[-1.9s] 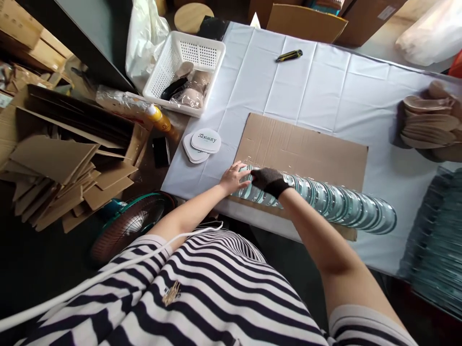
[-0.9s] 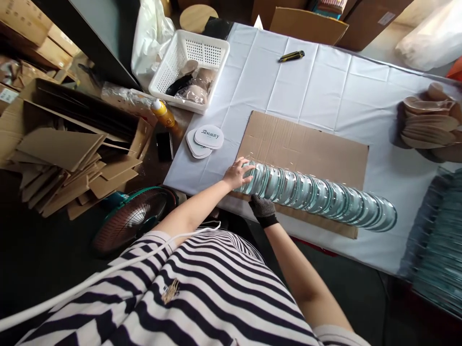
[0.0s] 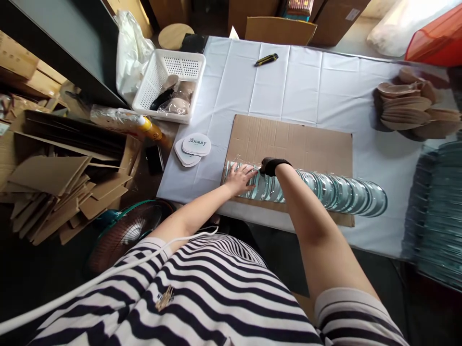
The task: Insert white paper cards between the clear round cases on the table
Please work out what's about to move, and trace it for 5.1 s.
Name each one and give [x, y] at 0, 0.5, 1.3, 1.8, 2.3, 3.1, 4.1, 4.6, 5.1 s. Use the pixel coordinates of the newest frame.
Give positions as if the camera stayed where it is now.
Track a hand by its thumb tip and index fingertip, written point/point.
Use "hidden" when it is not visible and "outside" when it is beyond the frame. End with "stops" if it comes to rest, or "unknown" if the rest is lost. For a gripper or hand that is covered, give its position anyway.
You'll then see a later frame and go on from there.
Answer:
left hand: [254, 185]/[258, 172] [255, 185]/[258, 173] [265, 194]/[272, 177] [265, 194]/[270, 176] [282, 197]/[289, 179] [295, 203]/[300, 179] [298, 202]/[304, 182] [315, 204]/[316, 185] [317, 204]/[317, 184]
right hand: [259, 175]/[264, 172] [262, 180]/[262, 178] [275, 173]/[274, 171] [266, 210]/[266, 209] [289, 174]/[287, 173] [300, 198]/[298, 198] [306, 209]/[304, 208] [318, 183]/[314, 181] [319, 210]/[313, 208]

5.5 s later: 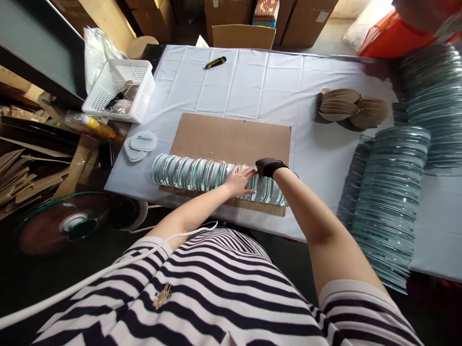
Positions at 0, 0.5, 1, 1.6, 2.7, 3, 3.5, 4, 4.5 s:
left hand: [255, 191]/[256, 173] [254, 191]/[256, 173] [254, 192]/[256, 172] [263, 193]/[268, 174] [276, 201]/[286, 182] [276, 200]/[289, 184] [276, 197]/[286, 184] [120, 159]/[110, 153] [117, 154]/[104, 150]
right hand: [258, 173]/[258, 171] [262, 172]/[264, 171] [258, 178]/[258, 178] [274, 183]/[274, 182] [292, 182]/[292, 180] [288, 182]/[287, 181] [274, 219]/[270, 222] [191, 191]/[195, 191] [145, 137]/[154, 137]

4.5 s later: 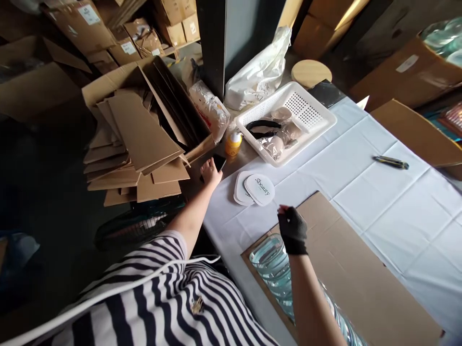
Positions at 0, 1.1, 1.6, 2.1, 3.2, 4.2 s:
stack of white printed paper cards: [260, 188] [250, 191] [250, 190] [227, 202] [241, 217] outside
left hand: [219, 170]/[211, 157] [243, 194]/[240, 177] [243, 193]/[240, 177] [214, 192]/[222, 191] [236, 212]/[238, 212] outside
right hand: [279, 210]/[280, 206] [258, 196]/[259, 198] [259, 193]/[262, 190] [237, 214]/[234, 208] [250, 214]/[253, 206] outside

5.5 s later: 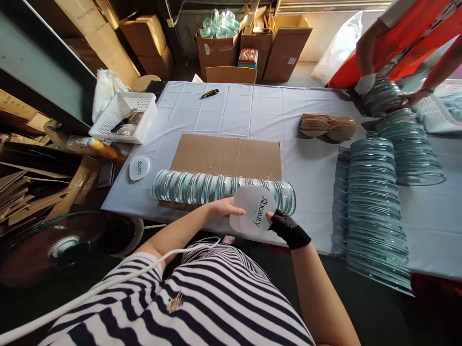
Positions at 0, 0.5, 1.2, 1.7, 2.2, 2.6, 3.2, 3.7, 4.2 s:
stack of white printed paper cards: [253, 210] [253, 192] [286, 170] [285, 172] [285, 170] [280, 179] [272, 168] [272, 170] [274, 171]
white printed paper card: hidden hidden hidden hidden hidden [288, 180] [276, 204] [275, 201] hidden
left hand: [247, 212]/[251, 210] [252, 198]/[251, 194] [285, 175]/[284, 174] [283, 176]/[283, 175] [285, 176]/[285, 175] [285, 188]/[282, 186] [272, 174]/[271, 171] [271, 174]/[271, 173] [275, 177]/[274, 176]
right hand: [267, 209]/[259, 209] [267, 206]/[268, 199] [292, 213]/[293, 215] [284, 211]/[282, 212] unknown

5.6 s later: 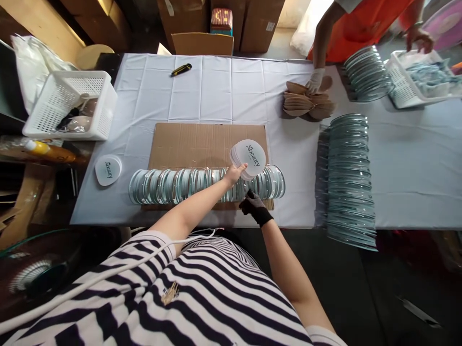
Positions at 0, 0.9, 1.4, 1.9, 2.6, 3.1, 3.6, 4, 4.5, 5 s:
stack of white printed paper cards: [248, 159] [232, 154] [230, 155] [229, 155] [220, 164] [216, 156] [217, 158] [218, 158] [214, 164] [203, 155]
white printed paper card: hidden [255, 197] [236, 191] [233, 185] hidden hidden hidden hidden hidden hidden
white printed paper card: hidden hidden hidden hidden [229, 163] [230, 211] [224, 191] [223, 193] hidden hidden
white printed paper card: hidden hidden hidden hidden hidden hidden hidden hidden [222, 163] [216, 208]
left hand: [248, 164]/[248, 163] [231, 159]/[231, 154] [231, 159]/[230, 155] [230, 160]/[230, 155] [227, 172]/[226, 168] [217, 160]/[217, 160] [218, 163]/[219, 162] [217, 164]/[218, 163] [213, 169]/[216, 166] [205, 158]/[206, 157]
right hand: [245, 198]/[242, 196] [260, 206]/[264, 202] [240, 197]/[241, 197] [234, 190]/[233, 192] [236, 174]/[239, 162] [232, 218]/[235, 217] [226, 199]/[228, 200] [216, 197]/[215, 195] [227, 173]/[235, 163] [218, 215]/[223, 213]

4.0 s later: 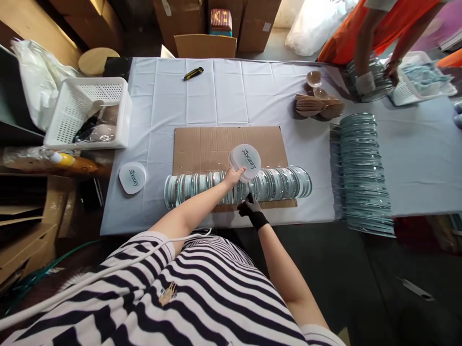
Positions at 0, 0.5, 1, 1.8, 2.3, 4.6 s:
stack of white printed paper cards: [245, 161] [245, 168] [231, 159] [231, 160] [228, 166] [219, 167]
white printed paper card: hidden [253, 166] [248, 210] [233, 191] hidden hidden
left hand: [246, 167]/[245, 166] [247, 172]/[247, 169] [234, 162]/[233, 161] [232, 164]/[232, 163] [233, 172]/[233, 170] [218, 172]/[218, 173]
right hand: [244, 199]/[241, 197] [260, 176]/[265, 166] [252, 216]/[255, 214] [230, 200]/[228, 201] [242, 176]/[247, 166] [231, 179]/[238, 166]

